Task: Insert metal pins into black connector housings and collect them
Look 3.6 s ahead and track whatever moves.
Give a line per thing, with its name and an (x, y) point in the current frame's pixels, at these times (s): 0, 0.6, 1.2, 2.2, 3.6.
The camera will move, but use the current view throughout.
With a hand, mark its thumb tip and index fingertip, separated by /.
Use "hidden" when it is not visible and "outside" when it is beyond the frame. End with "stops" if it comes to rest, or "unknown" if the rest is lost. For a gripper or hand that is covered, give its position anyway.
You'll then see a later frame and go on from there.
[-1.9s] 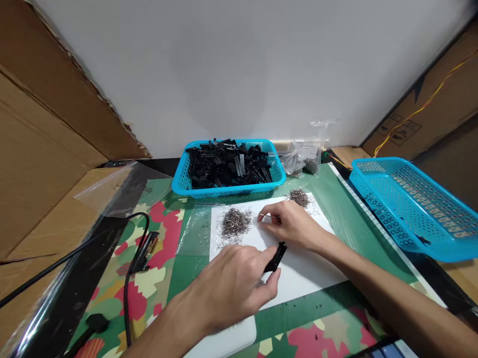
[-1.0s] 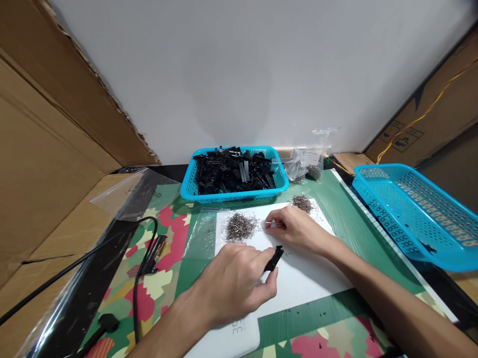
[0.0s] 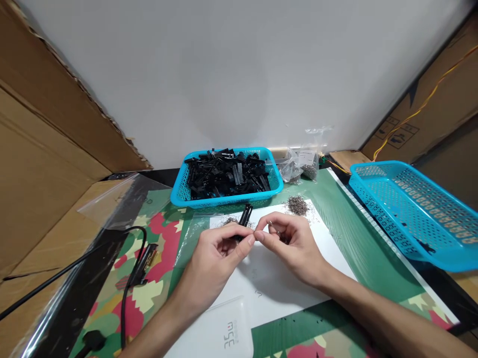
black connector housing: (244, 220) (252, 227) (266, 244) stops
thin metal pin: hidden (271, 227) (272, 227) (268, 229) (272, 212)
left hand: (257, 237)/(262, 238) (259, 241)/(261, 254) (269, 251)/(271, 268) (271, 257)/(272, 283) (271, 254)/(271, 277)
right hand: (254, 237)/(258, 237) (265, 238)/(267, 241) (275, 239)/(275, 245) (274, 241)/(275, 244) (272, 218)/(273, 233)

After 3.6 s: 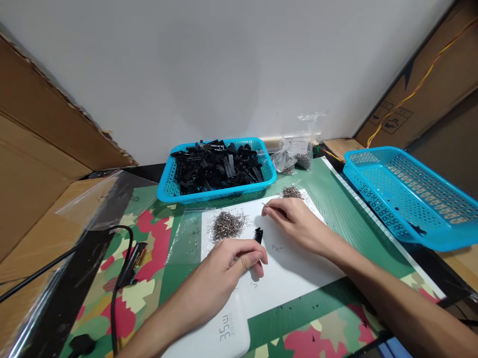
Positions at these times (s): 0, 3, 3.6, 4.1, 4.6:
black connector housing: (258, 237) (403, 204) (407, 217) stops
black connector housing: hidden hidden hidden (241, 161) (239, 181)
left hand: (264, 247)/(265, 269) (225, 209)/(233, 212) (233, 220)/(241, 229) (229, 216)/(241, 228) unknown
right hand: (265, 211)/(266, 226) (416, 199)/(412, 204) (238, 177)/(228, 173) (240, 163)/(235, 165) (226, 248)/(221, 231)

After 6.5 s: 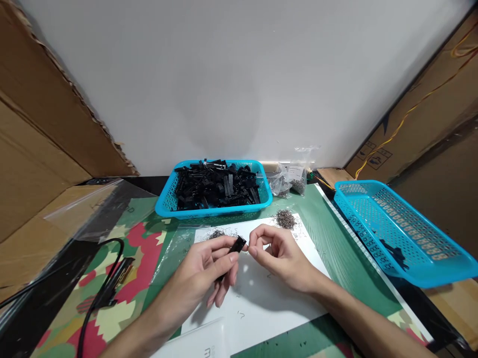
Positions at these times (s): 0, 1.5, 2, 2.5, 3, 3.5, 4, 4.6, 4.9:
small bent metal pin: (247, 250) (247, 252) (246, 252) (247, 253) (243, 263) (242, 261) hidden hidden hidden
left hand: (243, 250)/(243, 251) (247, 252)/(244, 258) (247, 248)/(239, 261) (248, 251)/(239, 264) (248, 250)/(237, 268) (245, 252)/(238, 268) (239, 247)/(247, 245) (239, 258)/(236, 234) (239, 260)/(234, 235)
right hand: (245, 255)/(252, 252) (254, 254)/(250, 259) (255, 253)/(250, 257) (254, 255)/(250, 259) (251, 267)/(247, 267) (251, 262)/(246, 266) (254, 264)/(252, 271) (254, 269)/(248, 274) (253, 270)/(246, 275)

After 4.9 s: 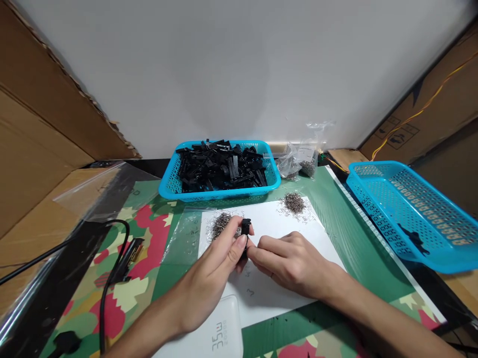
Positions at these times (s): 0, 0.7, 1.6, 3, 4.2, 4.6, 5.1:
left hand: (244, 243)/(239, 218) (245, 229)/(256, 239) (249, 230)/(259, 226) (247, 230)/(257, 227) (246, 231)/(261, 235) (252, 237)/(273, 245) (250, 233)/(254, 231)
right hand: (259, 252)/(251, 256) (257, 253)/(250, 258) (251, 257)/(247, 259) (255, 255)/(246, 259) (249, 262)/(252, 259) (264, 254)/(249, 258) (281, 232)/(264, 237)

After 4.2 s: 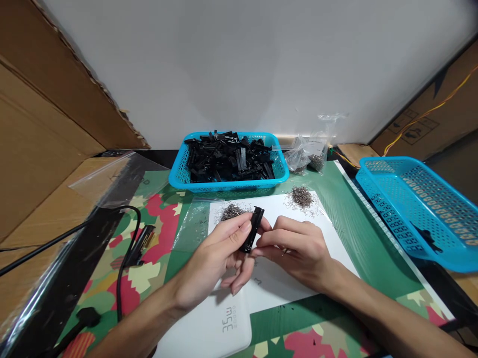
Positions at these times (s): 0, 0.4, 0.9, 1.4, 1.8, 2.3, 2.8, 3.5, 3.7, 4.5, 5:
black connector housing: (252, 229) (255, 237) (258, 228) (256, 232) (264, 230) (260, 234) (261, 236) (260, 227) (251, 211) (241, 207) (238, 205)
left hand: (254, 220)/(268, 225) (261, 226)/(280, 236) (257, 223)/(261, 222) (253, 236)/(255, 230) (249, 240)/(255, 235) (250, 240)/(249, 248) (250, 242)/(252, 246) (250, 234)/(255, 232) (249, 218)/(243, 216) (241, 210)/(233, 211) (239, 209)/(236, 209)
right hand: (257, 250)/(260, 248) (272, 243)/(257, 246) (288, 223)/(271, 228) (273, 235)/(267, 234) (287, 210)/(269, 207) (263, 210)/(262, 224) (261, 214)/(260, 232) (269, 210)/(263, 225) (279, 205)/(274, 218) (260, 255)/(256, 255) (265, 223)/(261, 225)

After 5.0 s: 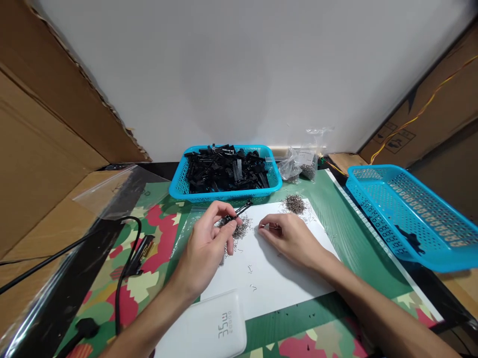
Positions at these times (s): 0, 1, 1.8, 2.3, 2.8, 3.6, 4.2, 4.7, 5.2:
black connector housing: (236, 214) (239, 211) (263, 240) (267, 245) stops
left hand: (237, 217)/(234, 217) (241, 216)/(235, 216) (268, 250)/(265, 249) (269, 258)/(272, 263) (268, 253)/(272, 250) (269, 258)/(272, 261) (269, 256)/(271, 260) (268, 255)/(271, 260) (269, 259)/(271, 262)
right hand: (262, 231)/(258, 233) (298, 228)/(298, 223) (279, 235)/(279, 239) (280, 238)/(280, 242) (277, 234)/(278, 240) (279, 233)/(284, 241) (274, 232)/(285, 245) (276, 228)/(291, 245) (275, 232)/(274, 237)

